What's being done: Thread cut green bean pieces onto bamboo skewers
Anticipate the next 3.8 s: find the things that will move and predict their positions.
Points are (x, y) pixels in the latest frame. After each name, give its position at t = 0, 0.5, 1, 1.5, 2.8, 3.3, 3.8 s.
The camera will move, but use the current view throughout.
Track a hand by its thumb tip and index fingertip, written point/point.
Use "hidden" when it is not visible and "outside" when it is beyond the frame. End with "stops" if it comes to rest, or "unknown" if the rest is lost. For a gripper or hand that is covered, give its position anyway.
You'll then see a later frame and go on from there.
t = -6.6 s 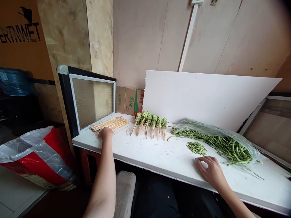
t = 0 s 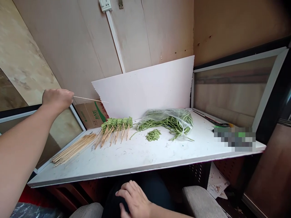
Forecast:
thin bamboo skewer: (90, 99) (87, 93) (107, 103) (114, 120) hidden (123, 139) (130, 148)
left hand: (70, 99)/(68, 100) (63, 92)/(62, 93) (90, 101)/(89, 104) (102, 119)/(102, 120) (100, 132)/(103, 134) (115, 142)/(114, 144) (121, 151)/(121, 156)

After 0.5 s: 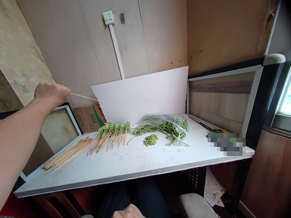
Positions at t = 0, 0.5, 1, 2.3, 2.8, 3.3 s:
thin bamboo skewer: (86, 97) (105, 107) (112, 124) hidden (120, 143) (126, 153)
left hand: (63, 95)/(61, 96) (89, 105)/(87, 107) (99, 123)/(99, 124) (96, 136)/(99, 138) (111, 146)/(110, 148) (118, 156)/(117, 162)

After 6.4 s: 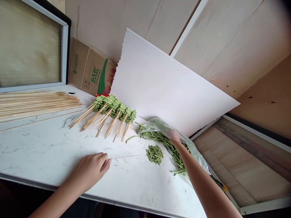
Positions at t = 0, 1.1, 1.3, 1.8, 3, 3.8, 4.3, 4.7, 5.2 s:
thin bamboo skewer: (122, 157) (122, 157) (121, 155) (107, 163) (122, 207) stops
long green bean: hidden (179, 137) (187, 138) (175, 160) (174, 214) (158, 212) (151, 213) (145, 203) (143, 208)
left hand: (108, 160)/(102, 168) (108, 159)/(104, 166) (107, 157)/(104, 163) (90, 162)/(97, 156) outside/(159, 201) (161, 215)/(154, 203) outside/(150, 205) outside/(147, 194) outside/(147, 201)
right hand: (167, 132)/(167, 134) (176, 138)/(175, 141) (186, 137)/(182, 137) (182, 162)/(172, 155) outside/(180, 211) (167, 214)/outside (173, 197)/(168, 187) (165, 164)/(165, 162) (170, 160)/(165, 159)

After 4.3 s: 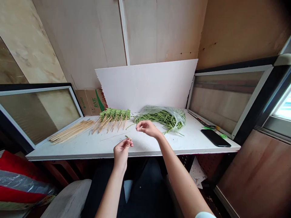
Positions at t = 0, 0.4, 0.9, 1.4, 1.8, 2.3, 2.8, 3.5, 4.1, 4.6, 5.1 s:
long green bean: (128, 139) (127, 139) (126, 140) (125, 141) (125, 145) (125, 143) (120, 146) (116, 148) (121, 149) (119, 172) (121, 160)
left hand: (130, 140)/(131, 140) (131, 142)/(131, 139) (132, 142)/(131, 140) (129, 143)/(125, 141) (126, 143)/(124, 143) (127, 143)/(126, 142) (124, 142)/(124, 142) (121, 141)/(122, 142) (123, 142)/(126, 149) (118, 140)/(122, 142) (124, 140)/(120, 138)
right hand: (136, 130)/(137, 130) (153, 129)/(153, 129) (151, 124)/(151, 126) (128, 150)/(126, 145) (127, 147)/(125, 146) (130, 138)/(126, 139) (126, 141)/(124, 141) (126, 137)/(122, 141) (126, 143)/(127, 143) (140, 139)/(140, 138) (123, 144)/(123, 142)

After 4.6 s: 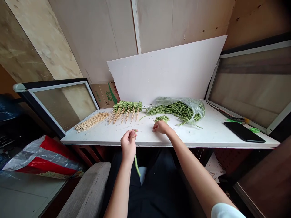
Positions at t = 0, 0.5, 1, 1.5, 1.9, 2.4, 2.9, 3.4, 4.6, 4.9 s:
long green bean: (136, 159) (137, 148) (138, 133) (136, 136) (138, 138) (137, 134) (139, 135) stops
left hand: (133, 130)/(137, 132) (139, 130)/(135, 128) (140, 132)/(140, 131) (138, 133)/(140, 135) (139, 132)/(141, 136) (138, 132)/(140, 130) (141, 134)/(143, 131) (143, 135)/(139, 130) (142, 135)/(143, 137) (140, 133)/(143, 135)
right hand: (153, 131)/(153, 129) (138, 134)/(138, 132) (140, 132)/(141, 129) (139, 129)/(138, 133) (139, 130)/(140, 130) (153, 126)/(154, 127) (155, 124)/(156, 128) (143, 134)/(141, 133) (142, 135)/(141, 135) (146, 125)/(148, 126)

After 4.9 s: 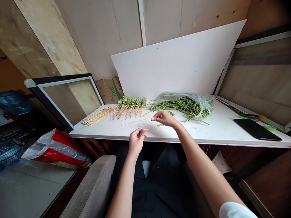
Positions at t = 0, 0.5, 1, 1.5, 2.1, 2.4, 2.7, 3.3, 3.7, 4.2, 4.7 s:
left hand: (146, 128)/(148, 130) (145, 128)/(147, 130) (146, 130)/(148, 128) (149, 132)/(145, 125) (146, 130)/(146, 130) (148, 132)/(147, 132) (148, 133)/(149, 135) (150, 133)/(150, 135) (151, 133)/(151, 135) (149, 134)/(149, 131) (149, 133)/(146, 130)
right hand: (151, 120)/(153, 121) (159, 122)/(159, 124) (159, 116)/(158, 122) (147, 131)/(146, 130) (146, 130)/(146, 129) (148, 131)/(146, 131) (148, 133)/(147, 133) (159, 121)/(159, 121) (160, 128)/(159, 126) (155, 123)/(156, 124) (148, 131)/(149, 130)

